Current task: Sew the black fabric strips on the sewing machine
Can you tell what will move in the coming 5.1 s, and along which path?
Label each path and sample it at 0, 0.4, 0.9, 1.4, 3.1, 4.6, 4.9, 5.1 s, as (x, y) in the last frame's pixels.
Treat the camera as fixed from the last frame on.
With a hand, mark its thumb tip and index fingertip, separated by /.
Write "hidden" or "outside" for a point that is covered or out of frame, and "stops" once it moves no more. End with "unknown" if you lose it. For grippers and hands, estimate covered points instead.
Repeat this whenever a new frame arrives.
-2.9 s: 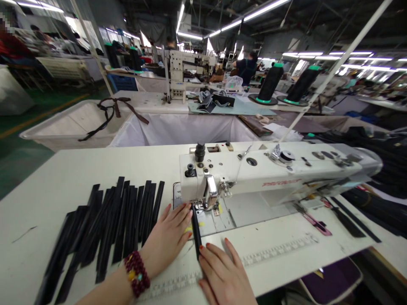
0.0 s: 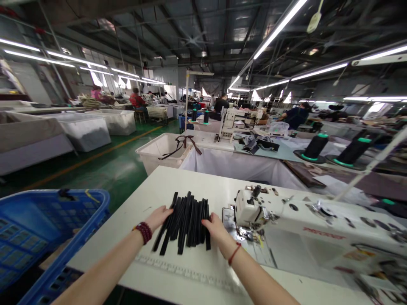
small bunch of black fabric strips: (184, 222) (183, 220) (192, 217) (189, 220) outside hidden hidden hidden
right hand: (202, 217)/(202, 215) (179, 204)/(181, 203) (183, 226)/(191, 206) (181, 235)/(187, 214) outside outside outside outside

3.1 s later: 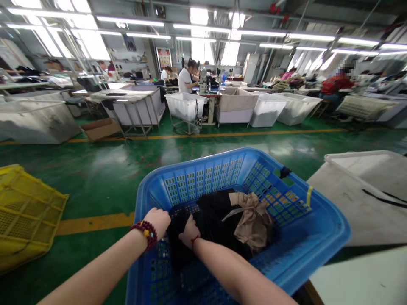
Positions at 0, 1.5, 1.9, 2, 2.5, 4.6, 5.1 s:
large bundle of black fabric strips: (184, 252) (184, 252) (184, 252) (184, 252) (184, 252) (203, 233) (200, 233)
beige fabric tie: (231, 213) (226, 213) (213, 217) (208, 219) (187, 225) (197, 227) (191, 229)
right hand: (180, 231)/(185, 221) (225, 193)/(226, 190) (203, 222)/(204, 219) (195, 227)/(197, 225) (193, 222)/(191, 218) (203, 218)/(204, 216) (201, 231)/(204, 227)

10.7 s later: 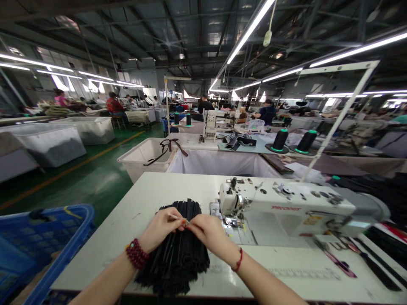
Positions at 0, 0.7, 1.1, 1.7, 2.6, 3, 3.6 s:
beige fabric tie: (184, 222) (182, 221) (182, 226) (178, 224) (176, 228) (185, 230) (182, 232)
left hand: (186, 219)/(183, 224) (179, 223)/(179, 229) (172, 226)/(165, 237) (176, 211)/(167, 231) (183, 226)/(182, 235) (184, 230)/(181, 231) (181, 226)/(184, 234)
right hand: (188, 225)/(189, 231) (184, 219)/(182, 223) (195, 229)/(201, 236) (187, 213)/(192, 228) (181, 221)/(175, 215) (189, 237)/(191, 243) (189, 225)/(181, 227)

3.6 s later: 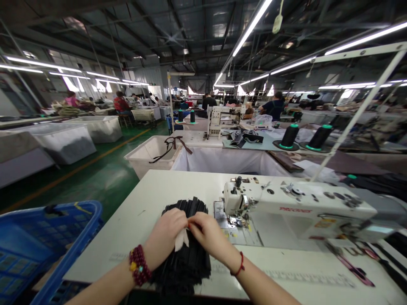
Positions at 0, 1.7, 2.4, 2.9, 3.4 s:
large bundle of black fabric strips: (182, 247) (184, 215) (176, 227) (174, 221) (175, 219)
beige fabric tie: (184, 232) (183, 248) (177, 253) (178, 251) hidden
left hand: (183, 226)/(186, 235) (158, 235)/(160, 199) (179, 203)/(180, 188) (166, 197)/(163, 181) (185, 230)/(187, 204)

